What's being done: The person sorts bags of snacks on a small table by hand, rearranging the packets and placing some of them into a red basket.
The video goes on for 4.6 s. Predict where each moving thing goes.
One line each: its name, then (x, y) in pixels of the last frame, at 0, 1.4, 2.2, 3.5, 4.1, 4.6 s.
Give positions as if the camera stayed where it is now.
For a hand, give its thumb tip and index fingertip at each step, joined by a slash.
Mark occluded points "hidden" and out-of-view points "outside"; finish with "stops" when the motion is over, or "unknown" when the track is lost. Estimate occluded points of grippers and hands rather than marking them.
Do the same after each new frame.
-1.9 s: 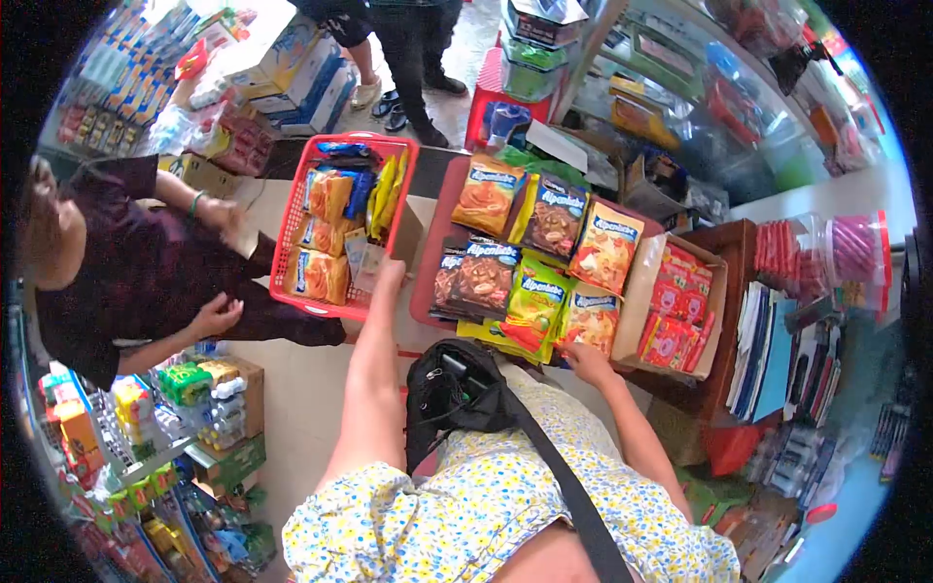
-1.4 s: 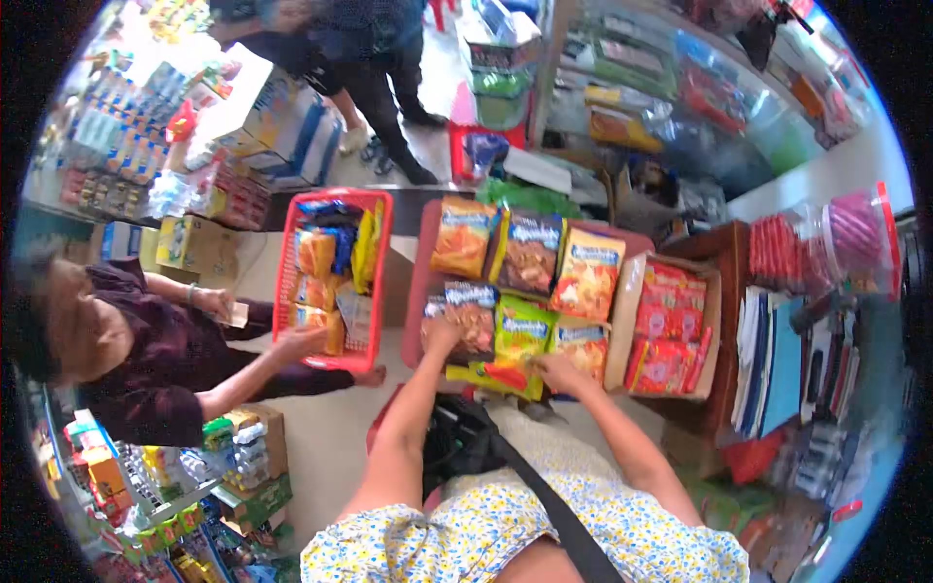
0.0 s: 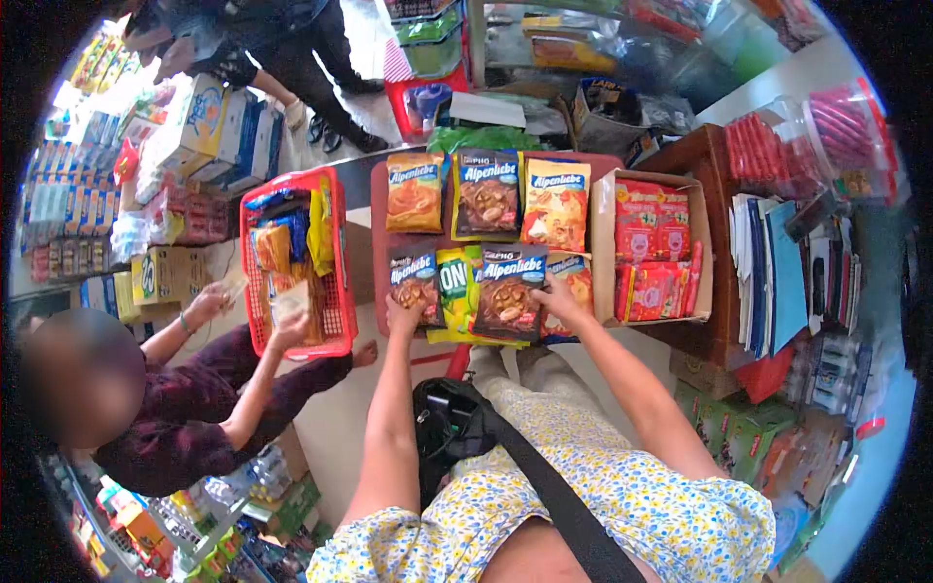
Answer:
brown Alpenliebe candy bag: (512, 293) (502, 288) (398, 302) stops
yellow HONG candy bags: (456, 293) (456, 293) (456, 293) (483, 290) (483, 294) (510, 214)
left hand: (424, 301)/(389, 290) (498, 291)/(489, 288) (394, 300)/(382, 291) (476, 301)/(450, 276) (476, 310)/(478, 302) (501, 234)/(499, 217)
right hand: (530, 292)/(530, 280) (510, 287)/(516, 272) (435, 328)/(436, 300) (506, 313)/(522, 293) (496, 320)/(496, 307) (541, 254)/(563, 225)

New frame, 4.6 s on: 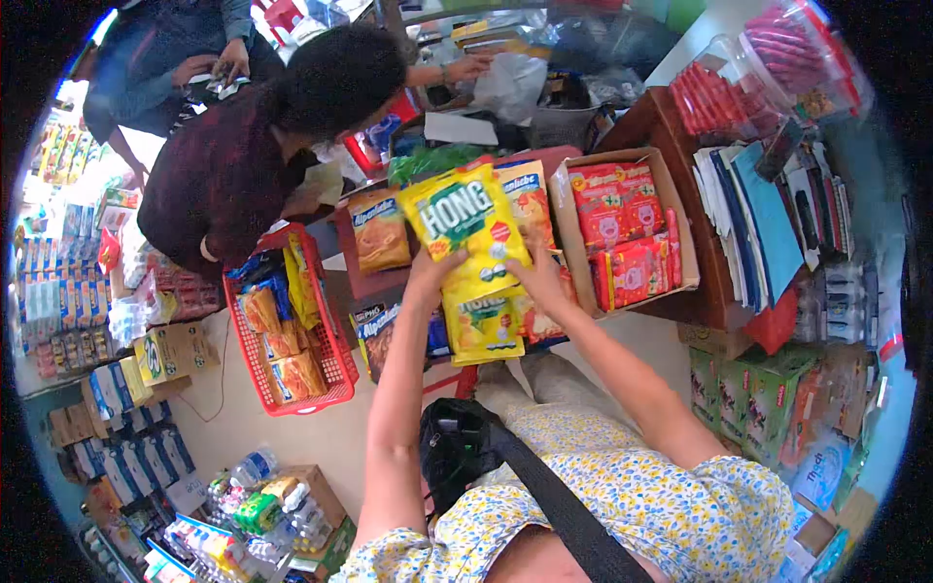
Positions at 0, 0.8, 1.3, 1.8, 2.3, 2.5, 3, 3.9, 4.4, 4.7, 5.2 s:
yellow HONG candy bags: (465, 233) (495, 203) stops
second bunch of yellow HONG candy bags: (485, 324) (485, 324) (485, 324) (484, 312) (489, 312) (490, 310) (491, 307) (416, 309) (389, 310) (440, 324) (465, 315)
cream and orange Alpenliebe candy bags: (542, 310) (550, 297) (547, 293) (548, 287) (545, 285) (543, 284) (541, 286) (536, 294) stops
left hand: (463, 254)/(458, 238) (487, 217)/(439, 197) (435, 242)/(431, 245) (479, 323)/(444, 302) (484, 320)/(455, 301) (485, 322)/(474, 318) (487, 321)/(478, 312) (415, 322)/(403, 316) (383, 322)/(380, 309) (434, 339)/(433, 325) (449, 325)/(438, 303)
right hand: (507, 264)/(523, 229) (568, 268)/(556, 253) (567, 274)/(557, 262) (558, 285)/(549, 271) (556, 281)/(549, 270) (559, 277)/(545, 268) (556, 280)/(547, 270) (559, 278)/(550, 274) (511, 301)/(501, 289) (464, 326)/(467, 302) (485, 316)/(490, 296)

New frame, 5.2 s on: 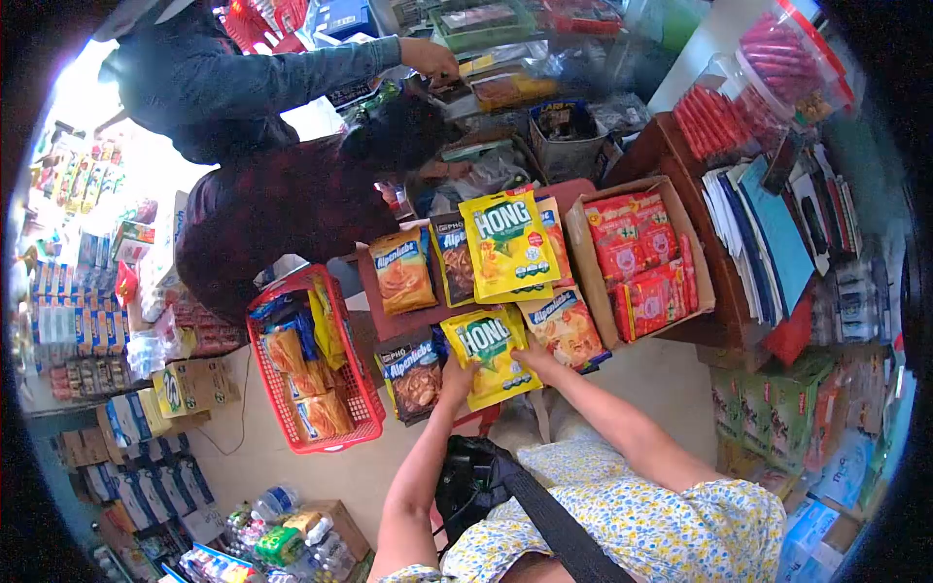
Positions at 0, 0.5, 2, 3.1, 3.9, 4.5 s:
second bunch of yellow HONG candy bags: (491, 354) (485, 350) (517, 351) stops
cream and orange Alpenliebe candy bags: (563, 328) (563, 328) (558, 328) (478, 343) stops
left hand: (475, 363)/(463, 342) (465, 361)/(453, 338) (557, 348)/(536, 336) (463, 366)/(445, 353) (552, 354)/(531, 335) (548, 345)/(540, 338)
right hand: (509, 353)/(513, 333) (503, 357)/(511, 320) (572, 351)/(582, 317) (514, 363)/(507, 341) (568, 337)/(577, 312) (560, 347)/(556, 343)

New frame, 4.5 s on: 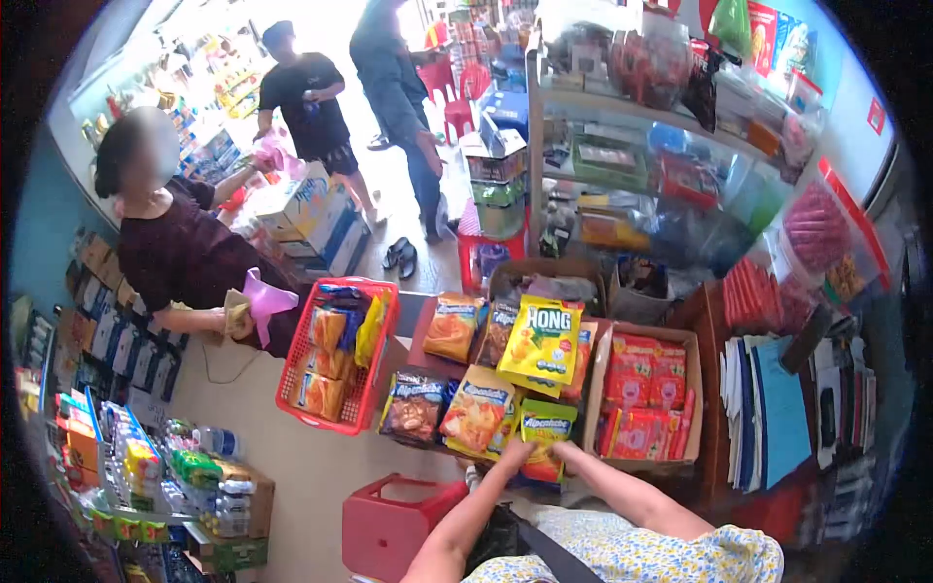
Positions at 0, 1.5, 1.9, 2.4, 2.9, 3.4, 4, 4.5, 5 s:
green and red Alpenliebe candy bags: (545, 436) (550, 427) (518, 430) (467, 421) (480, 416) stops
red plastic stool: (394, 529) (394, 529) (394, 529) (394, 529) (394, 529) (394, 529) (394, 529) (456, 491) (439, 513)
left hand: (535, 442)/(532, 436) (538, 450)/(521, 419) (504, 453)/(508, 437) (424, 445)/(421, 431) (418, 442)/(423, 428) (396, 450)/(400, 438) (339, 528)/(343, 520) (316, 472)/(319, 464) (352, 455)/(353, 449)
right hand: (544, 449)/(542, 445) (549, 442)/(570, 417) (526, 444)/(521, 446) (488, 393)/(482, 392) (510, 384)/(512, 382) (505, 438)/(502, 436) (579, 494)/(574, 499) (480, 513)/(481, 511) (402, 515)/(400, 512)

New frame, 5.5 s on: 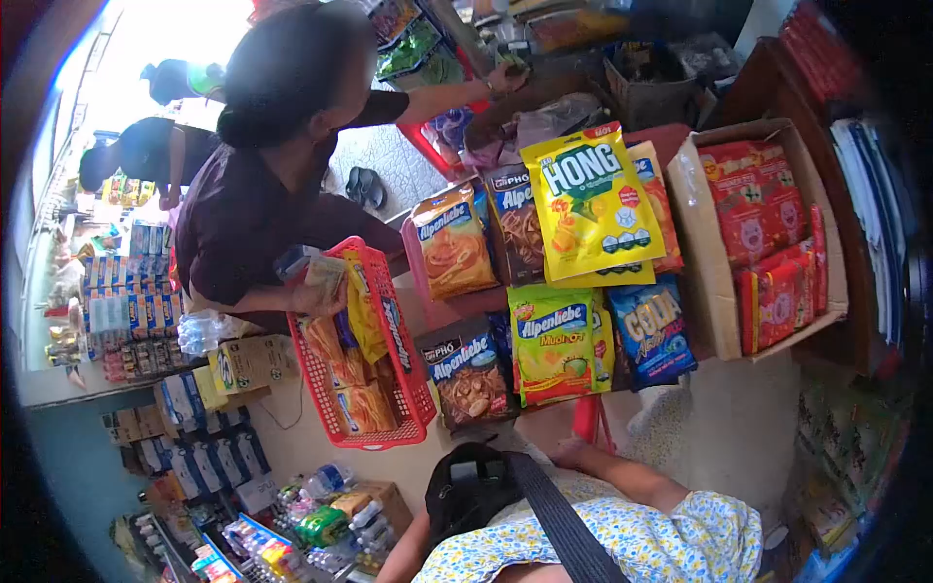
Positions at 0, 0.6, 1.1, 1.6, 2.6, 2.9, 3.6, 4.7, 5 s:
red plastic stool: (588, 423) (566, 417) (551, 425) (561, 430) (550, 444) stops
left hand: (452, 483)/(449, 471) (441, 496)/(440, 486) (406, 482)/(408, 469) (483, 475)/(482, 468) (469, 478)/(473, 465) (492, 453)/(499, 441) (444, 408)/(423, 393) (455, 405)/(430, 385) (454, 407)/(428, 386)
right hand: (553, 467)/(552, 466) (563, 466)/(550, 453) (556, 476)/(549, 459) (554, 449)/(551, 435) (570, 417)/(567, 406) (572, 419)/(570, 410) (517, 479)/(508, 470) (484, 428)/(484, 392) (485, 428)/(484, 392)

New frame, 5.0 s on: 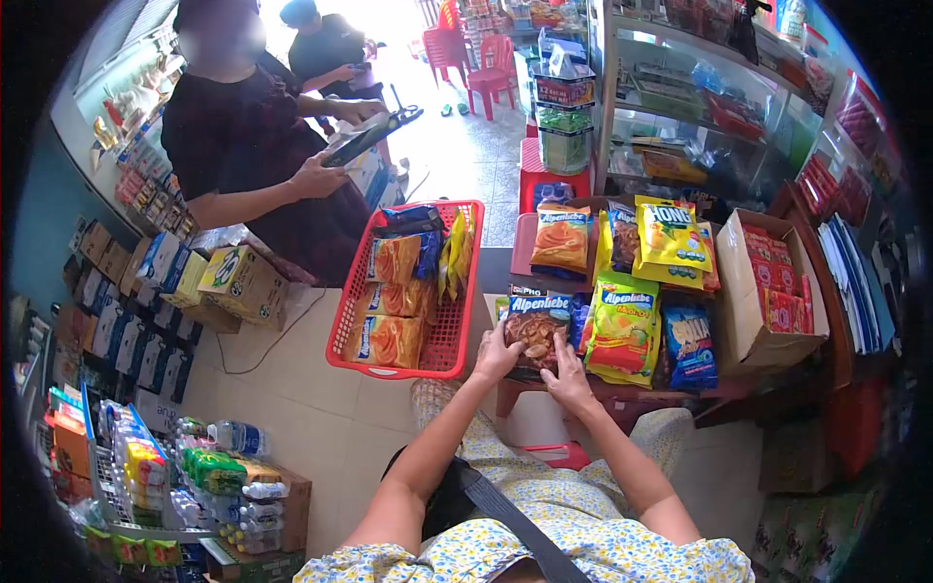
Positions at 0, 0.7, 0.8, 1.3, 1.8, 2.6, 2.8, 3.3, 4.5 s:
brown Alpenliebe candy bag: (536, 328) (536, 327) (537, 329) (535, 328) (531, 328) (538, 323) (543, 324) (560, 330) (520, 337)
second brown Alpenliebe candy bag: hidden hidden hidden hidden hidden hidden hidden (529, 319) (495, 321)
left hand: (522, 343)/(503, 318) (523, 344)/(502, 319) (522, 344)/(502, 319) (520, 345)/(504, 318) (521, 345)/(508, 320) (524, 337)/(520, 314) (532, 338)/(527, 312) (531, 352)/(532, 331) (489, 347)/(498, 341)
right hand: (543, 372)/(561, 332) (544, 375)/(562, 332) (544, 376)/(561, 333) (544, 375)/(561, 334) (544, 376)/(563, 333) (554, 343)/(584, 314) (559, 339)/(558, 324) (566, 344)/(573, 334) (529, 353)/(543, 337)

